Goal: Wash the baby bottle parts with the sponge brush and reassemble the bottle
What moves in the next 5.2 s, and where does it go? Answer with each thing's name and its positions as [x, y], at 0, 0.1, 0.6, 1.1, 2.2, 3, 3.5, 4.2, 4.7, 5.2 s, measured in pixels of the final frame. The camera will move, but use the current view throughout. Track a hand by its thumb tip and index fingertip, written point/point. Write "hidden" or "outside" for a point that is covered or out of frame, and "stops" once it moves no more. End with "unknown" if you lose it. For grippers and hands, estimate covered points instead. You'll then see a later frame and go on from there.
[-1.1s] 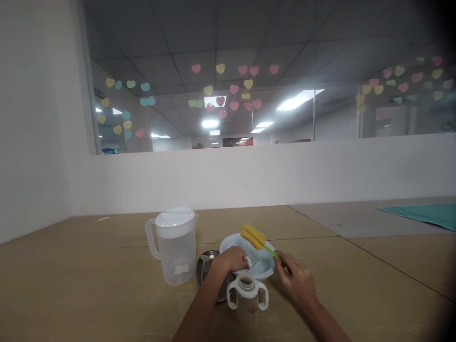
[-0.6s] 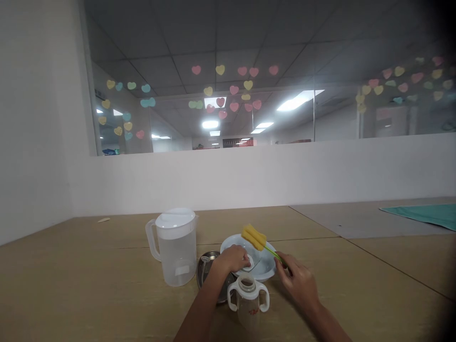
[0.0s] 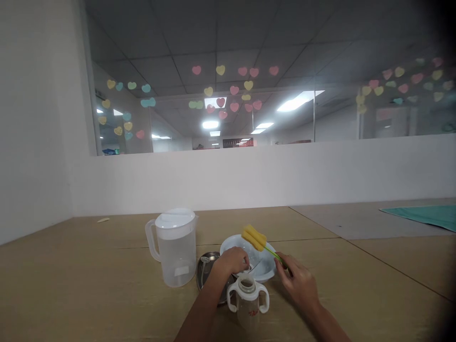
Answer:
yellow sponge brush with green handle: [265, 247] [266, 247] [267, 246] [267, 248] [269, 246] [268, 247] [269, 257] [273, 244] stops
clear bottle cap: hidden hidden hidden hidden [248, 260] [243, 236] [252, 240] hidden hidden [215, 262]
left hand: [246, 266]/[248, 267] [246, 266]/[249, 267] [247, 262]/[247, 261] [243, 256]/[245, 241] [246, 257]/[246, 261] [252, 246]/[248, 228] [263, 233]/[261, 240] [229, 262]/[231, 241] [219, 261]/[220, 248] [219, 273]/[220, 255]
right hand: [277, 262]/[275, 256] [277, 261]/[275, 255] [278, 260]/[275, 255] [280, 261]/[276, 255] [280, 259]/[278, 255] [280, 259]/[277, 254] [280, 267]/[271, 256] [285, 257]/[283, 251] stops

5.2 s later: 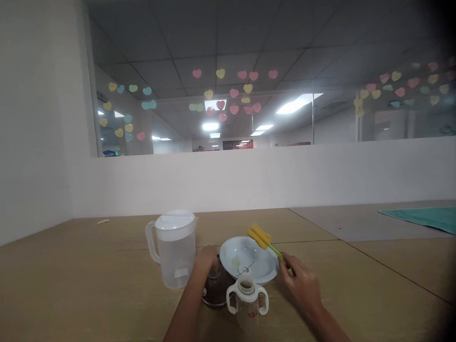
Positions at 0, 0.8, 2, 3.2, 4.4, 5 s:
white screw collar ring: [243, 270] [244, 267] [241, 257] [240, 252] [240, 247] [245, 260]
left hand: [218, 274]/[219, 256] [242, 275]/[248, 266] [237, 255]/[237, 253] [236, 245]/[237, 243] [239, 252]/[240, 239] [240, 265]/[248, 251]

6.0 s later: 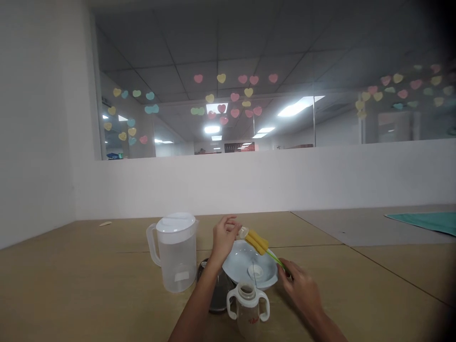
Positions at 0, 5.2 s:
left hand: [241, 224]/[237, 216] [234, 236]/[241, 233]

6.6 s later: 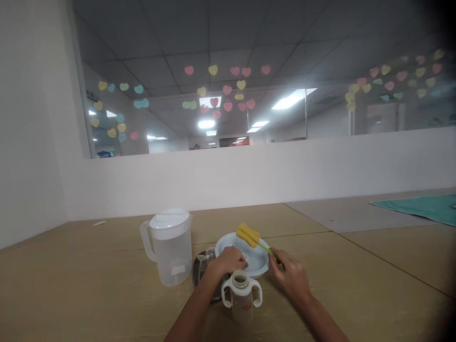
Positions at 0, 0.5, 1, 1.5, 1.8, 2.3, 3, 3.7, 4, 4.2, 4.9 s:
yellow sponge brush with green handle: [259, 242] [266, 240] [255, 251] [259, 244] [260, 245] [259, 245] [264, 241] [261, 240] [254, 246] [257, 250] [276, 252]
baby bottle with white handles: [242, 296] [242, 296] [242, 296] [242, 296] [242, 296] [242, 296] [255, 285] [223, 235] [222, 233] [235, 243] [231, 234]
white screw collar ring: [244, 257] [244, 232] [231, 220] [210, 264] [211, 265] [212, 281] stops
left hand: [246, 264]/[246, 268] [247, 234]/[242, 227] [229, 221]/[231, 211] [212, 261]/[216, 259] [210, 265]/[215, 263] [213, 261]/[217, 257] [256, 293]/[260, 265] [229, 238]/[236, 222] [229, 238]/[240, 234] [242, 245]/[251, 245] [238, 237]/[233, 215]
right hand: [272, 255]/[269, 251] [274, 253]/[271, 246] [269, 260]/[264, 252] [271, 256]/[269, 251] [271, 256]/[269, 251] [271, 255]/[269, 252] [274, 253]/[272, 248] [278, 252]/[269, 240] [272, 254]/[260, 243] [267, 256]/[255, 246] [288, 260]/[286, 266]

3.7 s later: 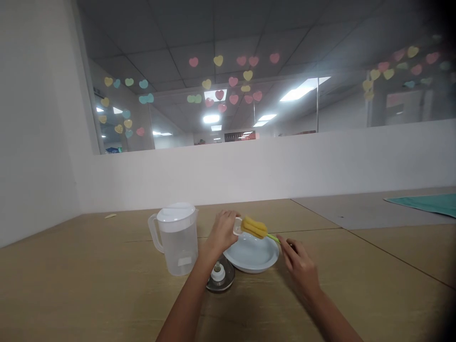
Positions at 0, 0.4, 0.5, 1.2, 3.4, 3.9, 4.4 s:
yellow sponge brush with green handle: [267, 235] [261, 240] [263, 245] [282, 248] [286, 260] stops
baby bottle with white handles: [229, 229] [228, 228] [241, 237] [236, 228] [242, 271] stops
bottle straw with disc and weight: [206, 270] [206, 270] [206, 270] hidden [220, 234] [208, 209] [220, 198]
left hand: [235, 233]/[242, 217] [235, 233]/[246, 229] [248, 240]/[257, 240] [244, 232]/[239, 210] [213, 239]/[216, 238] [207, 223]/[211, 224] [228, 213]/[231, 216]
right hand: [285, 247]/[276, 235] [278, 250]/[266, 238] [274, 251]/[262, 241] [295, 256]/[292, 261] [205, 326]/[210, 328] unknown

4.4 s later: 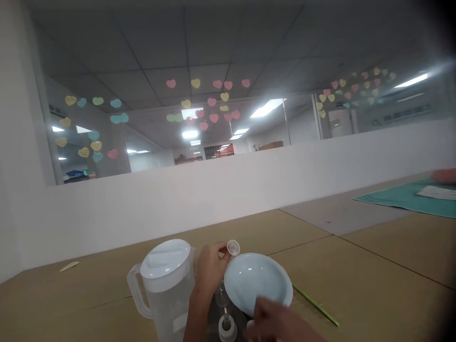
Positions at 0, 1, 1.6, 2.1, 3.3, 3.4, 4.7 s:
bottle straw with disc and weight: [232, 250] [240, 240] [242, 247] [248, 250] [256, 259] [261, 264] [265, 292]
thin wire straw brush: hidden [268, 213] [260, 219] [257, 236] hidden hidden hidden
left hand: [231, 248]/[233, 250] [245, 240]/[248, 237] [247, 240]/[253, 241] [255, 245]/[255, 251] [258, 249]/[259, 246] [258, 262]/[260, 260] [264, 279]/[274, 282]
right hand: [259, 318]/[247, 333] [252, 221]/[251, 235] [245, 230]/[247, 245] [264, 224]/[260, 236] unknown

